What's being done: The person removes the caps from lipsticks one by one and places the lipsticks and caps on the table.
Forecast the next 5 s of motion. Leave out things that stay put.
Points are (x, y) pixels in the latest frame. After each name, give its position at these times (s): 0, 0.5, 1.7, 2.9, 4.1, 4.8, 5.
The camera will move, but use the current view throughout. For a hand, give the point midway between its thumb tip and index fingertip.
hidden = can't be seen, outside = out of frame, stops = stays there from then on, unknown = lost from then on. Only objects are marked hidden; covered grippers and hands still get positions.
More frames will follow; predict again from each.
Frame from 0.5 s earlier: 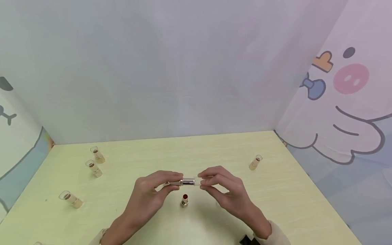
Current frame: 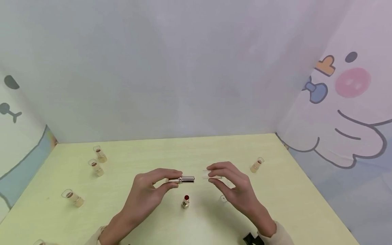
gold lipstick with red tip: (181, 180) (176, 179) (184, 179) (168, 182) (157, 200) stops
clear lipstick cap: (212, 175) (206, 178) (203, 187) stops
left hand: (179, 184) (179, 183) (181, 184) (169, 188) (160, 208) stops
right hand: (208, 181) (202, 184) (199, 195) (235, 163) (256, 165) stops

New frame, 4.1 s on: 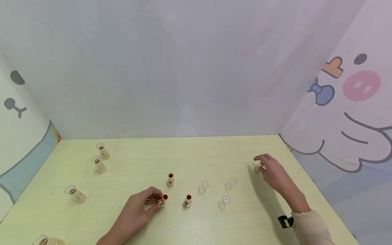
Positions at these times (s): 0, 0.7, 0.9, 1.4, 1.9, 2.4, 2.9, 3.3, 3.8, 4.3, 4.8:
gold lipstick with red tip: (257, 169) (257, 168) (257, 167) (249, 160) (230, 160) (206, 171) (192, 179) (189, 183) (190, 183) (186, 180) (186, 178)
clear lipstick cap: (262, 163) (262, 164) (262, 164) (257, 160) (241, 162) (217, 172) (204, 180) (203, 183) (202, 182) (207, 178) (209, 176)
left hand: (163, 207) (162, 208) (162, 208) (151, 192) (158, 180) (179, 183) (188, 185) (189, 190) (188, 189) (183, 186) (182, 185)
right hand: (259, 166) (260, 168) (260, 167) (252, 162) (234, 164) (211, 176) (199, 186) (196, 190) (195, 190) (202, 186) (205, 182)

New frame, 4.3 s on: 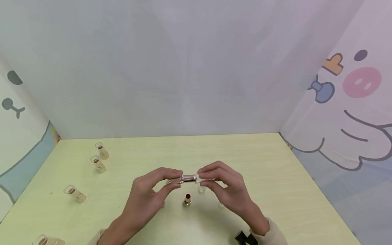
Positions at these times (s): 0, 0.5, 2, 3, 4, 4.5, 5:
gold lipstick with red tip: (183, 180) (182, 178) (157, 180) (143, 197) (144, 203) stops
left hand: (181, 185) (180, 184) (156, 186) (141, 203) (142, 210) (141, 207) (127, 213)
right hand: (200, 186) (203, 182) (205, 182) (198, 184) (196, 184) (196, 183) (198, 178)

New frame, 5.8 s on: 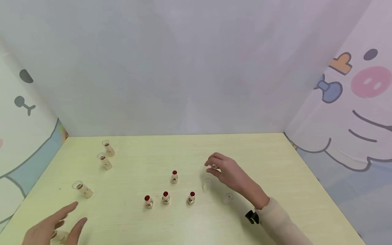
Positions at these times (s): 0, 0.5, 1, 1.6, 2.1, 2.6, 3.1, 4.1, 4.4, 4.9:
gold lipstick with red tip: (61, 236) (61, 236) (61, 236) (69, 232) (90, 206) (118, 192) (154, 188) (180, 189) stops
clear lipstick cap: (53, 235) (53, 235) (53, 235) (56, 230) (79, 207) (105, 191) (142, 188) (167, 190) stops
right hand: (207, 172) (208, 174) (208, 177) (208, 178) (207, 178) (207, 173) (182, 184) (178, 195) stops

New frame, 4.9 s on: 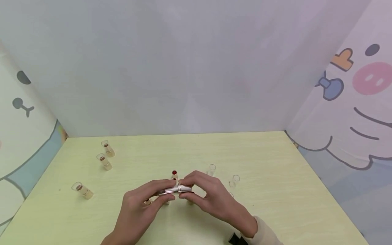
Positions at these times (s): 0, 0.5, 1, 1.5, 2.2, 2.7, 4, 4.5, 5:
gold lipstick with red tip: (178, 189) (178, 189) (179, 190) (183, 184) (189, 177) (188, 178) (187, 179) (186, 179) (188, 171)
clear lipstick cap: (165, 191) (164, 191) (159, 193) (158, 187) (150, 176) (151, 176) (155, 180) stops
left hand: (174, 196) (174, 196) (174, 195) (166, 191) (154, 178) (159, 180) (158, 187) (157, 187) (142, 183)
right hand: (179, 196) (178, 195) (178, 196) (183, 190) (189, 183) (189, 183) (186, 184) (183, 183) (184, 176)

